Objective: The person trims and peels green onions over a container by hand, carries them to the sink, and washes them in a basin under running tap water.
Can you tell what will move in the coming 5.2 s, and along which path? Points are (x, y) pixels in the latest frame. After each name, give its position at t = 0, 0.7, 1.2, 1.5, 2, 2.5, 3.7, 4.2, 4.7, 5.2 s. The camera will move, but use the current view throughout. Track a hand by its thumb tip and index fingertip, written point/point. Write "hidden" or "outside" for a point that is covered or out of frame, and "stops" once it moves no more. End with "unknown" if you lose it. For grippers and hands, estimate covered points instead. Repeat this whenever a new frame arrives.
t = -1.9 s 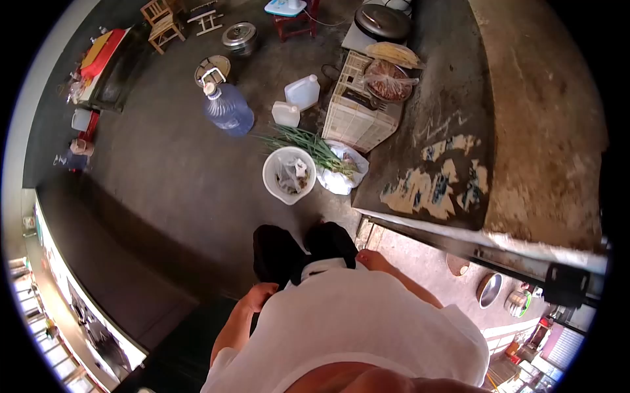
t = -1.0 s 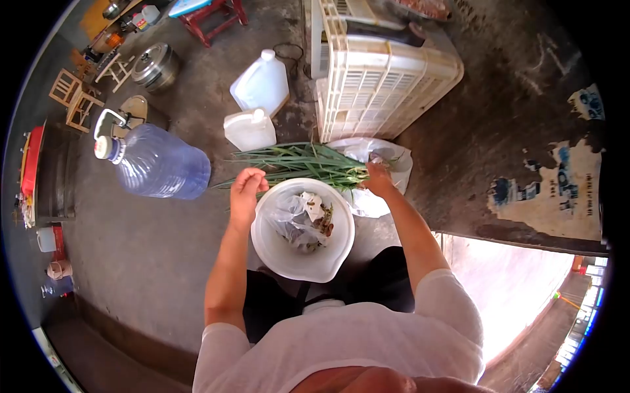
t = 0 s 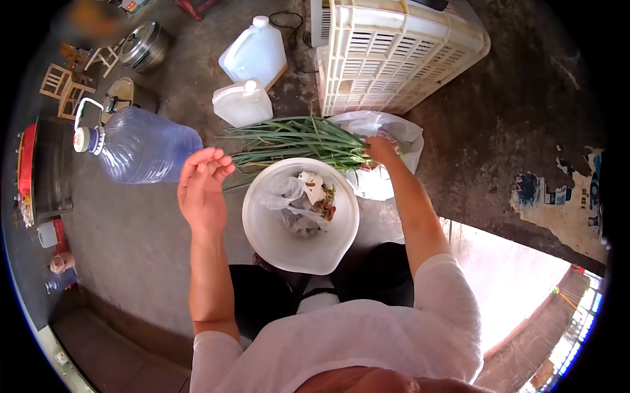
trimmed green onions: hidden (365, 65) (344, 131) (291, 133) (233, 145) (205, 159) (292, 176) (281, 174) (169, 191) (165, 182)
left hand: (199, 165)/(209, 148) (307, 149)/(322, 143) (249, 104)/(274, 94) (260, 131)/(286, 120) (221, 137)/(236, 120) (184, 149)/(187, 131) (283, 212)/(286, 211) (283, 210)/(284, 214) (156, 177)/(166, 181) (150, 172)/(159, 175)
right hand: (368, 152)/(368, 144) (397, 106)/(394, 103) (353, 125)/(336, 135) (294, 121)/(287, 130) (278, 167)/(279, 163) (289, 193)/(286, 175) (300, 105)/(274, 111) (264, 123)/(247, 134) (313, 192)/(312, 191) (346, 146)/(347, 146)

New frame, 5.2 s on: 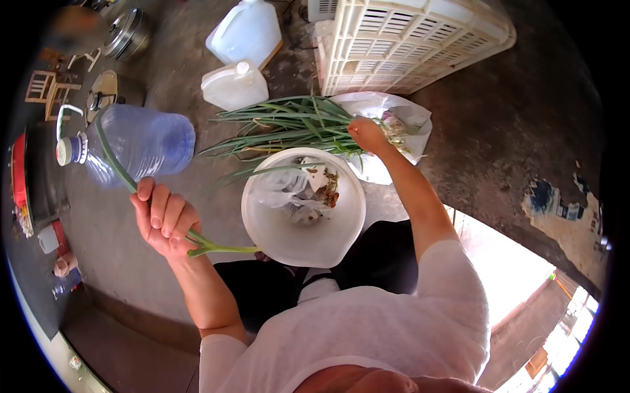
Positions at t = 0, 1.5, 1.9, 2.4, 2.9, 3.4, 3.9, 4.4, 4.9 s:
trimmed green onions: (153, 204) (194, 194) (222, 182) (174, 178) (132, 192) (147, 195) (144, 203) (121, 219) (161, 192)
slender green onion: hidden (385, 115) (311, 105) (206, 173) (156, 170) (179, 177) (178, 184) (146, 201) (185, 176)
left hand: (134, 195)/(144, 199) (192, 178)/(202, 168) (241, 184)/(259, 155) (196, 169)/(200, 157) (136, 175)/(141, 161) (166, 183)/(167, 165) (171, 195)/(172, 176) (133, 209)/(127, 179) (185, 200)/(197, 158)
right hand: (350, 130)/(351, 130) (454, 120)/(452, 105) (401, 131)/(390, 118) (287, 179)/(282, 176) (339, 205)/(334, 199) (253, 190)/(257, 176) (269, 178)/(269, 185) (320, 200)/(326, 192) (225, 204)/(225, 193)

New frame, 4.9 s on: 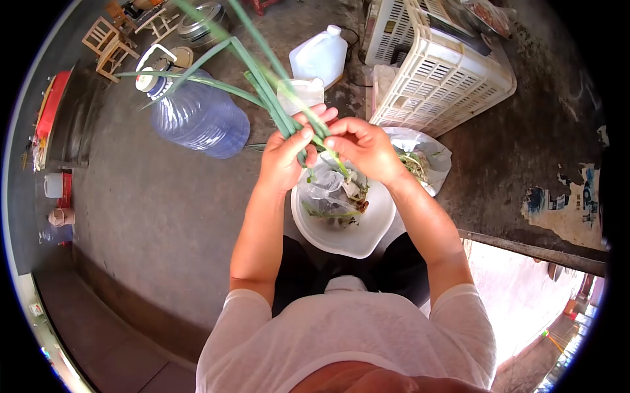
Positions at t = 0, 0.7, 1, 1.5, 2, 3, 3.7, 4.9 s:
trimmed green onions: (282, 120) (270, 117) (217, 123) (254, 115) (260, 116) (237, 125) (215, 133) (199, 145)
slender green onion: (307, 116) (286, 117) (251, 118) (283, 116) (283, 116) (272, 127) (242, 130) (224, 144)
small white plastic jug: (301, 94) (301, 94) (301, 94) (301, 94) (301, 94) (301, 94) (301, 94) (358, 89)
left hand: (308, 127)/(319, 109) (298, 123)/(297, 113) (240, 115)/(240, 101) (284, 115)/(283, 104) (290, 119)/(289, 107) (263, 125)/(266, 107) (229, 132)/(228, 113) (218, 144)/(213, 131)
right hand: (329, 146)/(327, 140) (357, 146)/(353, 144) (369, 195)/(370, 194) (335, 151)/(336, 144) (339, 147)/(338, 149) (351, 174)/(347, 171) (347, 139)/(345, 131) (355, 79)/(363, 73)

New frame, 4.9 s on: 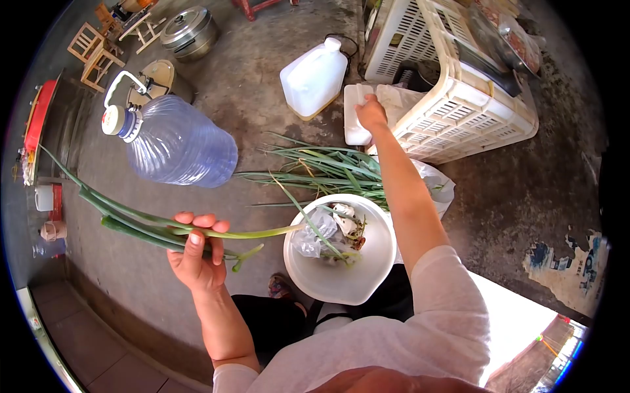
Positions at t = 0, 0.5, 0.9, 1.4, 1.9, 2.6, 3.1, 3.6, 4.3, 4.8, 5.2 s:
trimmed green onions: (172, 236) (175, 239) (181, 235) (190, 230) (235, 241) (254, 268) (271, 254) (317, 248) (259, 237) (197, 269) (180, 272)
slender green onion: (202, 232) (205, 234) (211, 231) (219, 229) (267, 251) (288, 269) (302, 263) hidden hidden hidden hidden
thick green onion: hidden hidden hidden hidden hidden (366, 188) (401, 195) (476, 166) (315, 203) (249, 216) (232, 223)
left hand: (194, 233)/(186, 214) (199, 236)/(193, 214) (206, 233)/(200, 212) (204, 231)/(200, 210) (231, 242)/(239, 226) (262, 262)/(262, 245) (283, 251)/(279, 236) (344, 254)/(354, 242) (296, 229)/(283, 194) (211, 269)/(185, 228) (171, 279)/(146, 252)
right hand: (356, 104)/(366, 97) (356, 107)/(366, 95) (332, 104)/(338, 85) (342, 163)/(340, 150) (408, 197)/(410, 187) (402, 208)/(403, 205) (446, 204)/(444, 196) (512, 213)/(519, 200) (415, 244)/(421, 221) (510, 229)/(508, 216) (353, 285)/(347, 267)

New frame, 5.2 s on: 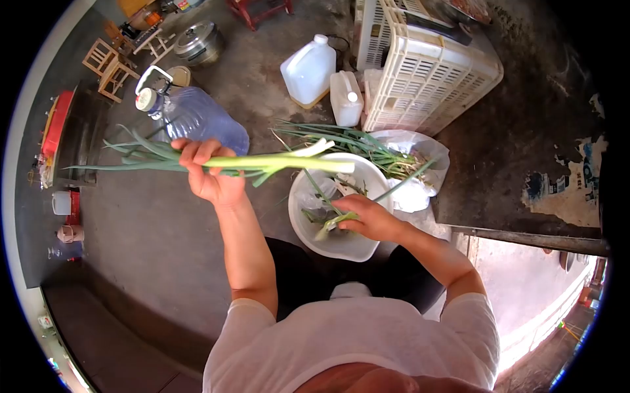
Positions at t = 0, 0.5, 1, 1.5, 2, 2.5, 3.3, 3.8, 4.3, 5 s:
trimmed green onions: (197, 160) (210, 161) (311, 138) (324, 136) (301, 137) (355, 146) (346, 165) (304, 152) (234, 138) (280, 142)
thick green onion: (241, 162) (264, 163) hidden hidden hidden hidden hidden hidden hidden hidden
left hand: (188, 165)/(176, 141) (223, 162)/(212, 133) (328, 154)/(333, 143) (334, 155)/(334, 145) (313, 150)/(310, 141) (329, 181)/(329, 172) (333, 199)/(337, 189) (296, 190)/(298, 177) (247, 165)/(251, 153) (285, 170)/(289, 159)
right hand: (346, 215)/(340, 199) (359, 192)/(348, 161) (344, 139)/(335, 125) (362, 112)/(353, 116) (363, 209)/(361, 201) (411, 114)/(367, 88) (396, 108)/(379, 101) (420, 69)/(399, 63) (393, 175)/(391, 175) (383, 72)/(370, 72)

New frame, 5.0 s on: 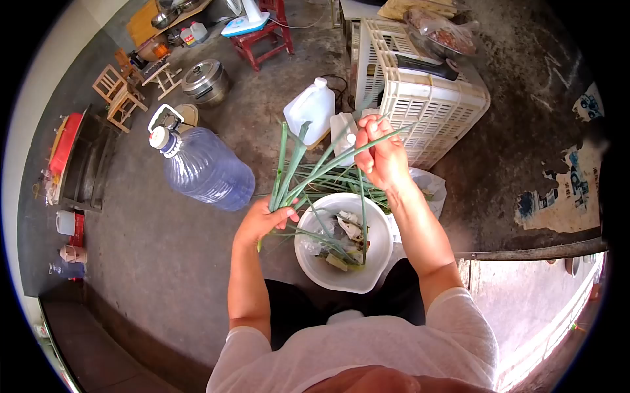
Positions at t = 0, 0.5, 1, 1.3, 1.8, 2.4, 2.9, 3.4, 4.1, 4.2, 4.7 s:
trimmed green onions: (287, 187) (290, 188) (304, 191) (313, 208) (313, 199) (317, 205) (227, 186) (243, 199) (264, 189) (262, 189) (268, 191)
left hand: (292, 211)/(295, 201) (294, 209)/(297, 200) (300, 210)/(300, 202) (306, 228)/(307, 221) (301, 232)/(304, 227) (300, 227)/(301, 222) (236, 200)/(242, 180) (257, 212)/(258, 194) (277, 203)/(277, 187) (275, 204)/(275, 187) (283, 207)/(277, 183)
right hand: (377, 122)/(365, 123) (377, 127)/(363, 122) (385, 137)/(372, 141) (369, 149)/(358, 153) (395, 102)/(380, 97) (432, 96)/(427, 105) (400, 191)/(398, 185) (394, 209)/(397, 188) (416, 175)/(417, 169) (422, 168)/(425, 159) (418, 208)/(417, 208)

